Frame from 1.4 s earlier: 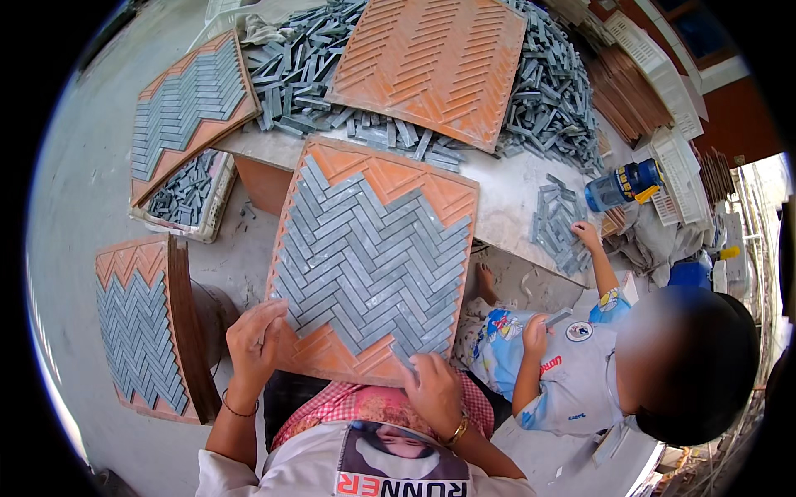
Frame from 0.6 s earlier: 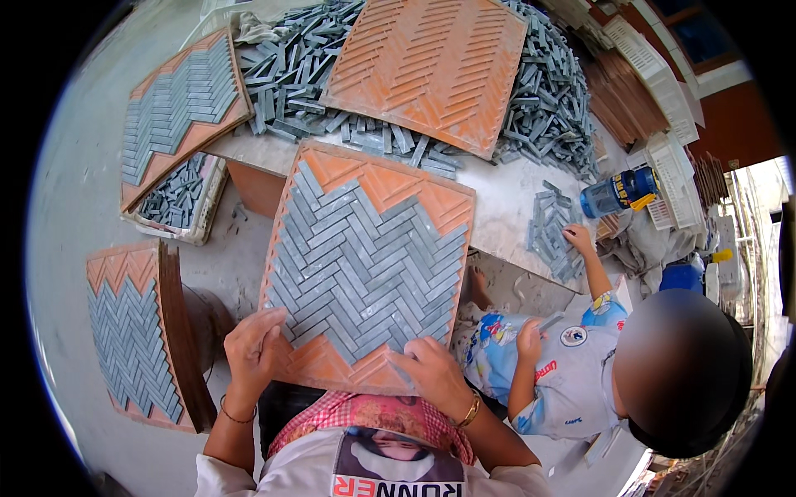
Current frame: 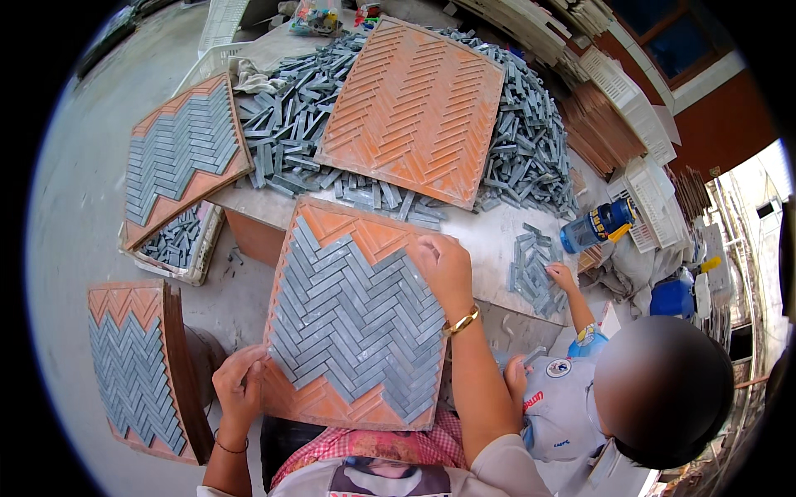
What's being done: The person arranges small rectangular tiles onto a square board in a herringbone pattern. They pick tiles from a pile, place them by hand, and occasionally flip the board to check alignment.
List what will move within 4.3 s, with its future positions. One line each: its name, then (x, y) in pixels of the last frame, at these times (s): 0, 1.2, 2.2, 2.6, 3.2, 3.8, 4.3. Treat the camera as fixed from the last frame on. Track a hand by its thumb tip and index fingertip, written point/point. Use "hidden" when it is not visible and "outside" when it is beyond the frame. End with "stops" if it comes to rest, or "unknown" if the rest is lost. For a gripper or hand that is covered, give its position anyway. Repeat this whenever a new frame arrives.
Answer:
small gray tile: hidden (376, 409) (365, 392) (364, 395) hidden hidden hidden
left hand: (257, 362)/(263, 352) (271, 369)/(276, 359) (348, 416)/(354, 403) (347, 415)/(356, 400) (327, 403)/(332, 393) (284, 369)/(282, 363) (270, 363)/(267, 354)
right hand: (421, 249)/(424, 243) (396, 407)/(396, 405) (376, 390)/(375, 385) (378, 388)/(376, 378) (388, 299)/(413, 261) (355, 252)/(357, 229) (391, 241)/(393, 237)

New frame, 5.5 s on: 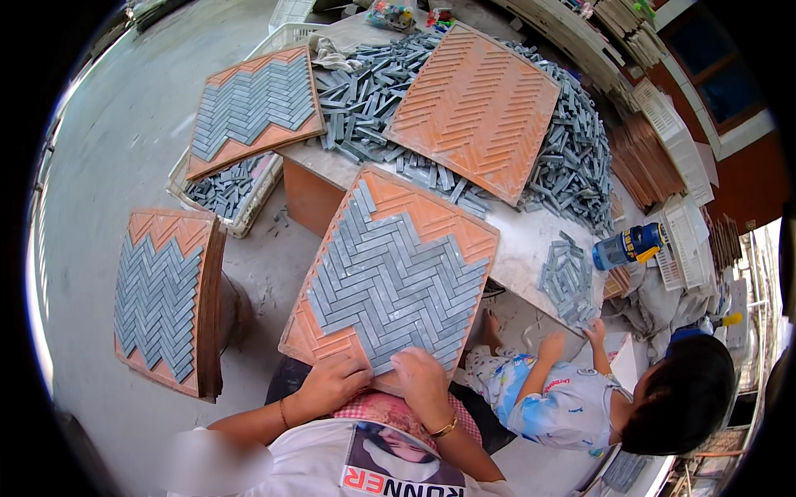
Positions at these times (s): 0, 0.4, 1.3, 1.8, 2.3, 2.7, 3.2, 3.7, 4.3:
small gray tile: hidden hidden hidden (363, 339) (360, 356) hidden hidden hidden hidden
left hand: (365, 386)/(370, 375) (362, 387)/(368, 377) (325, 345)/(325, 340) (314, 352)/(313, 347) (347, 357)/(354, 344) (345, 359)/(351, 345) (347, 364)/(348, 347) (416, 201)/(414, 198) (343, 156)/(342, 149)
right hand: (397, 364)/(396, 358) (397, 364)/(403, 354) (377, 204)/(369, 183) (382, 335)/(382, 329) (369, 361)/(373, 361) (387, 365)/(392, 358) (413, 366)/(416, 361) (433, 360)/(436, 355) (441, 355)/(442, 350)

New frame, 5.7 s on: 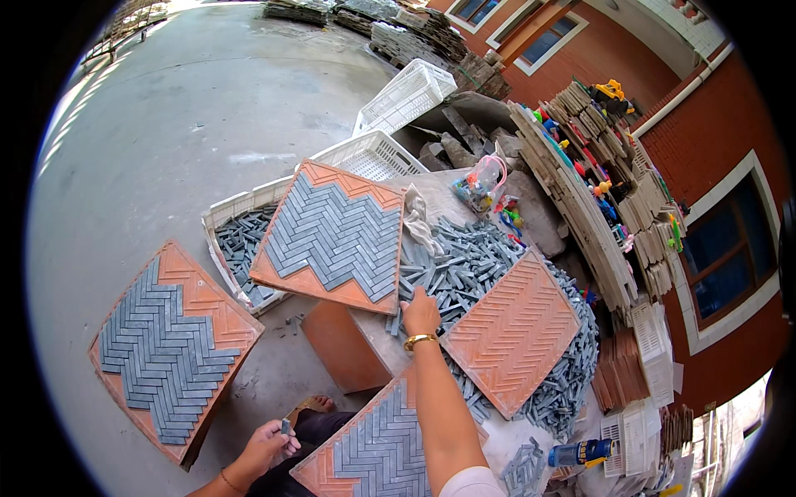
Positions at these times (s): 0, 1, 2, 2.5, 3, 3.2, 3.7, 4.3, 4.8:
handful of gray tiles: (286, 429) (335, 447) (294, 444) (317, 468) (281, 442) (281, 441) (286, 449) (293, 452) (287, 445)
left hand: (286, 435)/(290, 434) (342, 455)/(341, 442) (304, 449)/(305, 444) (322, 467)/(325, 468) (292, 446)/(295, 444) (293, 446)/(296, 445) (288, 447)/(296, 444) (297, 454)/(300, 448) (296, 452)/(302, 450)
right hand: (403, 304)/(417, 295) (365, 460)/(361, 446) (348, 484)/(352, 476) (336, 468)/(337, 458) (329, 487)/(329, 478) (328, 482)/(326, 474) (334, 455)/(331, 441) (324, 459)/(333, 437) (335, 475)/(341, 467)

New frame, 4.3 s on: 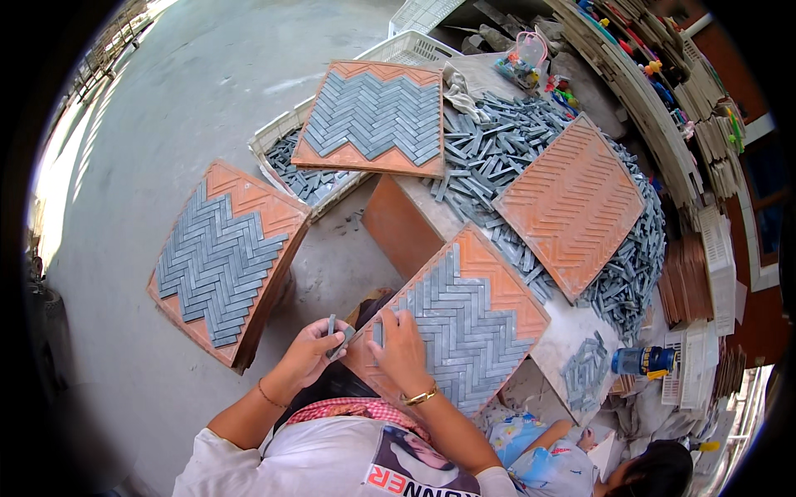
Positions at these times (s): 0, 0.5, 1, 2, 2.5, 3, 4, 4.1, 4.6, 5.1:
handful of gray tiles: (338, 333) (333, 327) (350, 343) (354, 327) hidden hidden hidden hidden hidden hidden
left hand: (342, 334)/(346, 329) (342, 334)/(349, 332) (357, 353)/(359, 340) (355, 337)/(365, 332) (363, 345)/(362, 322) (367, 346)/(364, 333) (374, 375)/(373, 330) (389, 387)/(400, 343) (413, 405)/(434, 364) (442, 399)/(463, 360)
right hand: (373, 343)/(381, 315) (382, 358)/(387, 348) (368, 364)/(375, 356) (377, 349)/(386, 329) (409, 371)/(410, 364) (398, 373)/(397, 372) (430, 381)/(440, 384) (452, 386)/(459, 391) (480, 402)/(482, 406) (459, 397)/(461, 391)

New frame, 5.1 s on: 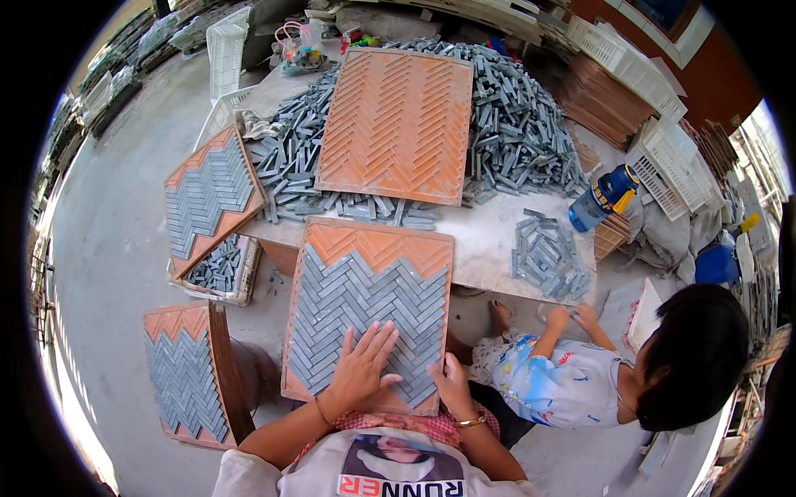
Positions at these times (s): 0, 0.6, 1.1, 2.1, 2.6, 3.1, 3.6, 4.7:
orange mold board with gray herringbone tiles: (368, 313) (367, 315) (306, 293) (209, 198) stops
left hand: (403, 380)/(393, 333) (299, 338)/(299, 341) (246, 360)/(250, 349) (172, 243)/(179, 252) (164, 250)/(167, 249) (281, 398)/(284, 390) (273, 377)/(274, 370) (438, 296)/(446, 291)
right hand: (429, 365)/(430, 358) (433, 378)/(431, 374) (405, 347)/(411, 344) (242, 192)/(271, 195) (405, 329)/(413, 332) (462, 339)/(465, 336) (478, 275)/(480, 275) (480, 265)/(489, 260)

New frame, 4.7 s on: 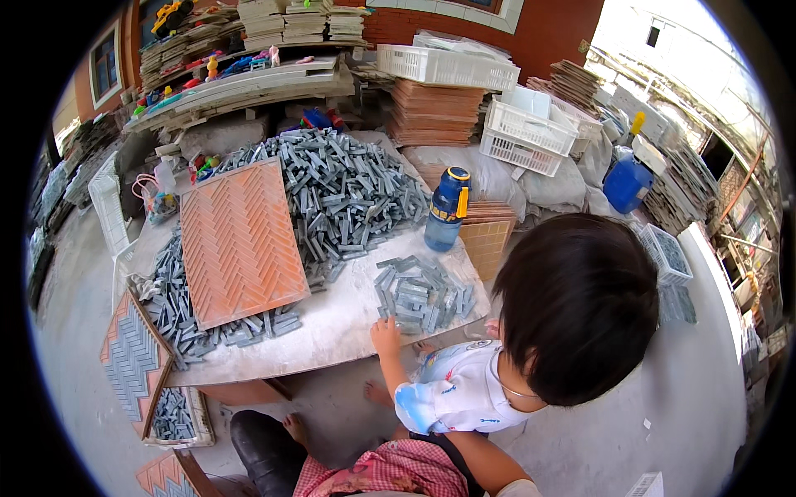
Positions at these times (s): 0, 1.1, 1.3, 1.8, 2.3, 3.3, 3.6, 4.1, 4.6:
orange mold board with gray herringbone tiles: (165, 480) (165, 480) (165, 480) (165, 480) outside outside outside (297, 440) (283, 426)
left hand: (323, 382)/(329, 374) (239, 477)/(240, 470) outside outside outside unknown
right hand: (372, 327)/(376, 319) (354, 314)/(357, 312) (416, 337)/(418, 332) (284, 443)/(283, 437) outside outside (261, 471)/(273, 471) (379, 424)/(391, 433) (347, 366)/(358, 356)

